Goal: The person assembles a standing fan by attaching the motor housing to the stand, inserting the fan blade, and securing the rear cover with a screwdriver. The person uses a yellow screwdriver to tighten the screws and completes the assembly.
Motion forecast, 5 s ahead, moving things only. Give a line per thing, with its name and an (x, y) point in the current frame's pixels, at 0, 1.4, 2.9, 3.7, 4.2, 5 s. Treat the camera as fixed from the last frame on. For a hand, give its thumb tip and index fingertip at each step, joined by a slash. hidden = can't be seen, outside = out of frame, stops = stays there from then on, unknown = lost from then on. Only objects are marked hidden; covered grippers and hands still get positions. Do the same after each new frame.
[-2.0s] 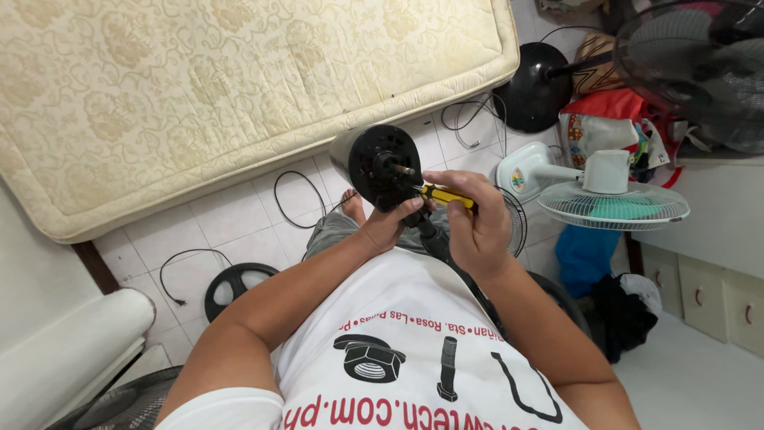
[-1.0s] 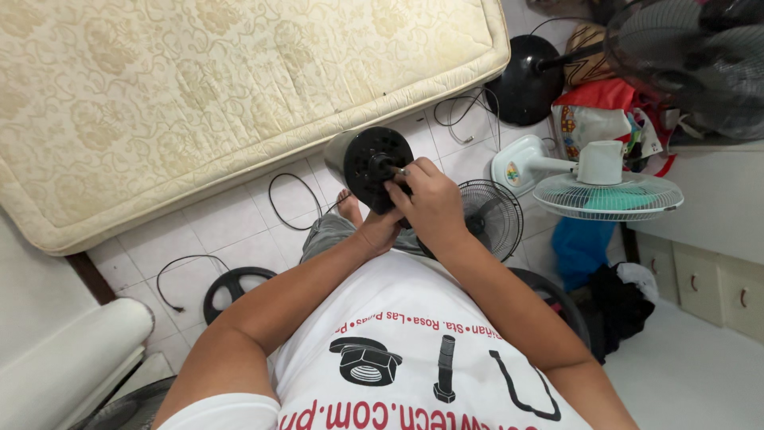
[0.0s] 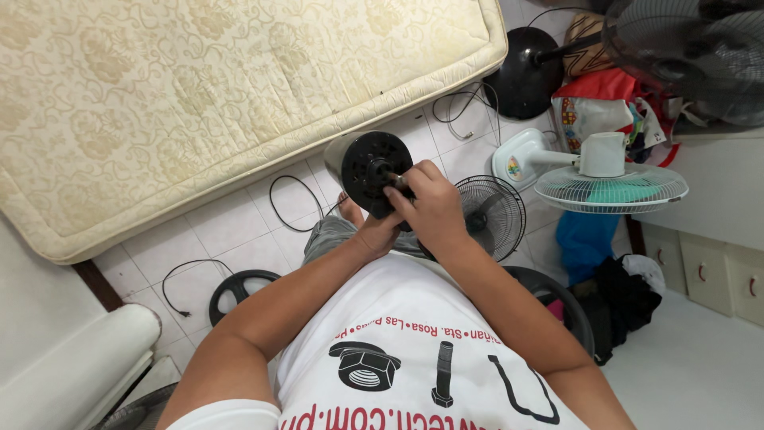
black fan motor housing on stand: (374, 171) (370, 171) (353, 246) (353, 192) (385, 162) (401, 167)
small dark screw: hidden hidden (382, 64) (390, 86) stops
left hand: (410, 210)/(413, 194) (405, 206)/(410, 195) (378, 256)/(379, 257) (392, 205)/(400, 200) (398, 229)/(437, 202) (430, 228)/(444, 214)
right hand: (388, 190)/(402, 184) (390, 190)/(396, 177) (381, 92)/(383, 93) (393, 244)/(383, 225) (409, 254)/(398, 230) (450, 203)/(460, 189)

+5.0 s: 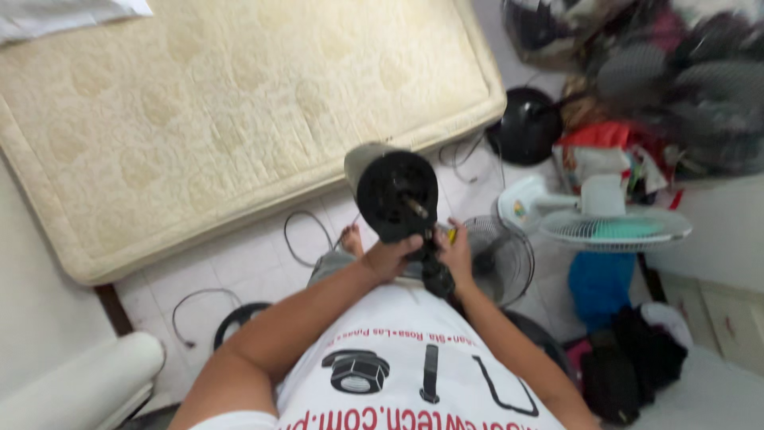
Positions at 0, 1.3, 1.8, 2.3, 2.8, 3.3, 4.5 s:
black fan motor housing on stand: (395, 195) (393, 192) (396, 191) (399, 192) (400, 191) (407, 197) (410, 203)
yellow and black screwdriver: (450, 236) (435, 212) (438, 208) (440, 215) (437, 208) (436, 210) (445, 213)
left hand: (420, 241)/(433, 232) (419, 233)/(427, 213) (421, 233)/(430, 214) (425, 234)/(433, 218) (427, 231)/(434, 216) (434, 240)/(442, 224) (437, 247)/(446, 238)
right hand: (441, 234)/(450, 222) (432, 221)/(453, 203) (434, 215)/(456, 201) (437, 224)/(459, 208) (442, 217)/(450, 204) (432, 227)/(449, 208) (453, 223)/(457, 204)

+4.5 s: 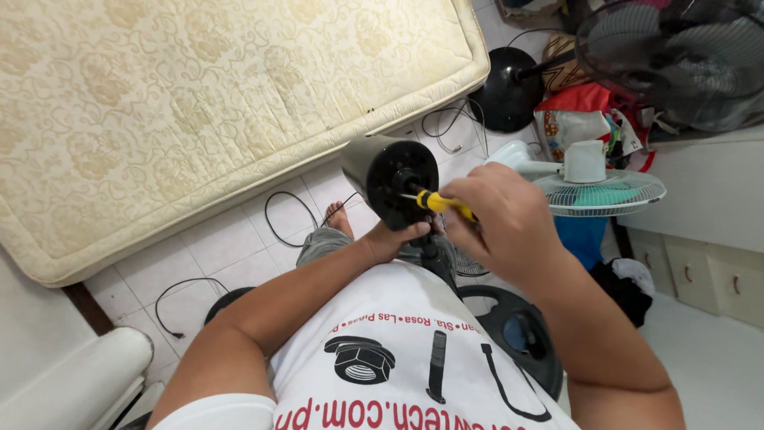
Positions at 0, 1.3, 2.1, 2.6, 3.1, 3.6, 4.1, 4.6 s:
black fan motor housing on stand: (396, 182) (397, 183) (393, 181) (381, 179) (378, 179) stops
yellow and black screwdriver: (437, 202) (443, 204) (432, 198) (420, 187) (415, 179) (411, 182) (407, 182) (408, 176)
left hand: (428, 228)/(436, 216) (431, 228)/(437, 216) (425, 225)/(433, 216) (416, 220)/(423, 210) (410, 218)/(419, 207) stops
right hand: (446, 212)/(450, 191) (456, 208)/(461, 193) (438, 214)/(444, 177) (426, 191)/(426, 162) (429, 183)/(430, 152) (418, 179)/(425, 146) (426, 192)/(413, 162) (413, 177)/(419, 142)

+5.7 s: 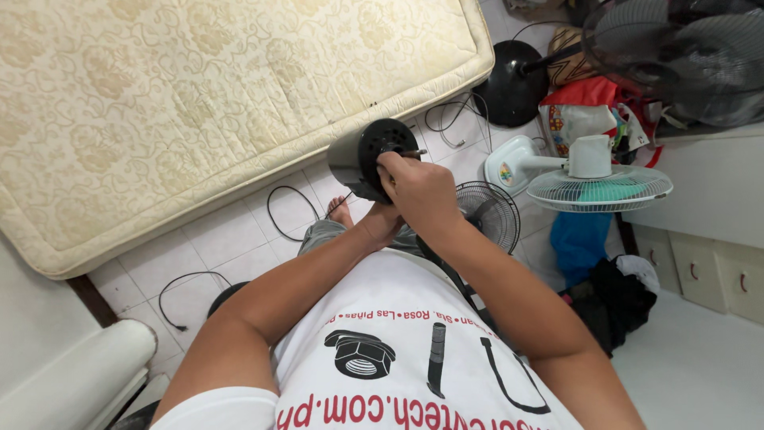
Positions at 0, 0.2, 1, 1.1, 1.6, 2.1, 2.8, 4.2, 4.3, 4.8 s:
black fan motor housing on stand: (378, 160) (379, 160) (378, 163) (378, 161) (377, 161) (370, 174) (385, 169) (389, 170) (383, 150) (369, 144)
yellow and black screwdriver: hidden hidden hidden hidden hidden (440, 135) (387, 109) hidden hidden (458, 244)
small dark screw: hidden hidden hidden hidden hidden (421, 126) (381, 102) (405, 108) stops
left hand: (417, 200)/(416, 188) (417, 199)/(418, 187) (414, 200)/(417, 190) (414, 200)/(417, 189) (413, 200)/(415, 188) (406, 205)/(411, 196) (399, 162)/(406, 169) (432, 214)/(434, 176) (426, 203)/(432, 176) (428, 202)/(421, 195)
right hand: (381, 168)/(385, 162) (380, 166)/(381, 160) (382, 167)/(385, 155) (382, 166)/(384, 159) (381, 170)/(384, 161) (425, 130)/(426, 126) (380, 106)/(380, 107) (453, 259)/(449, 243) (450, 259)/(448, 247) (451, 258)/(444, 234)

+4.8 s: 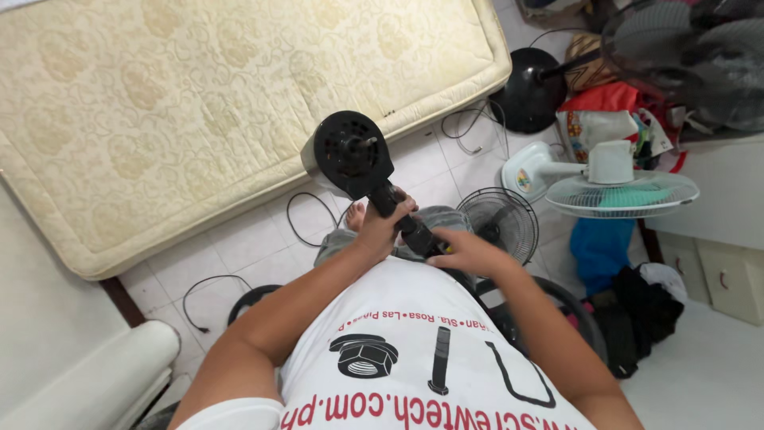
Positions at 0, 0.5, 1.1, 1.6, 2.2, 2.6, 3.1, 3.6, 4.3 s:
black fan motor housing on stand: (351, 154) (362, 167) (368, 167) (371, 166) (374, 167) (375, 168) (380, 170) (384, 172) (386, 172)
yellow and black screwdriver: (443, 247) (491, 157) (408, 145) (395, 157) (399, 147) (396, 149) (389, 154) (411, 152) (416, 153)
left hand: (411, 207)/(404, 201) (421, 220)/(418, 207) (429, 223)/(425, 213) (428, 223)/(426, 216) (432, 224)/(428, 217) (433, 224)/(429, 219) (437, 228)/(434, 225) stops
right hand: (436, 260)/(430, 238) (520, 145)/(524, 135) (417, 134)/(421, 127) (390, 166)/(408, 155) (402, 141)/(425, 131) (400, 146)/(415, 131) (390, 163)/(398, 148) (415, 142)/(423, 122) (422, 158)/(420, 137)

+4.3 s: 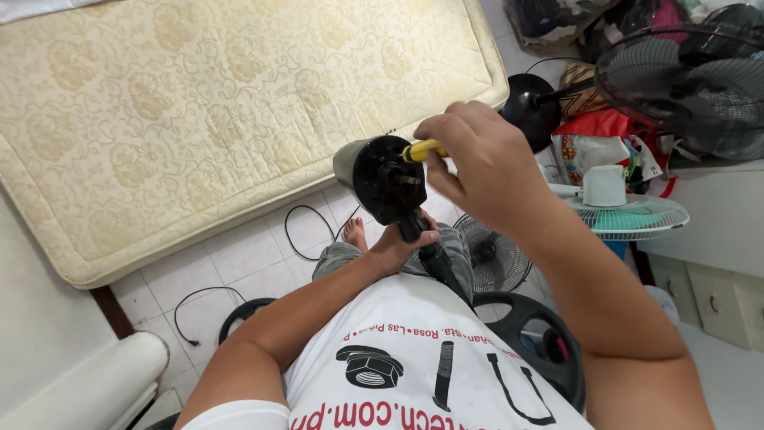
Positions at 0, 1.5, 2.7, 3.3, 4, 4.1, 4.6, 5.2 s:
yellow and black screwdriver: (421, 150) (412, 147) (409, 148) (417, 146) (407, 152) stops
right hand: (428, 155)/(426, 134) (424, 150)/(415, 120) (418, 148)/(413, 121) (434, 147)/(425, 114) (430, 157)/(412, 135) (413, 157)/(410, 123) (423, 148)/(414, 114) (415, 145)/(420, 108)

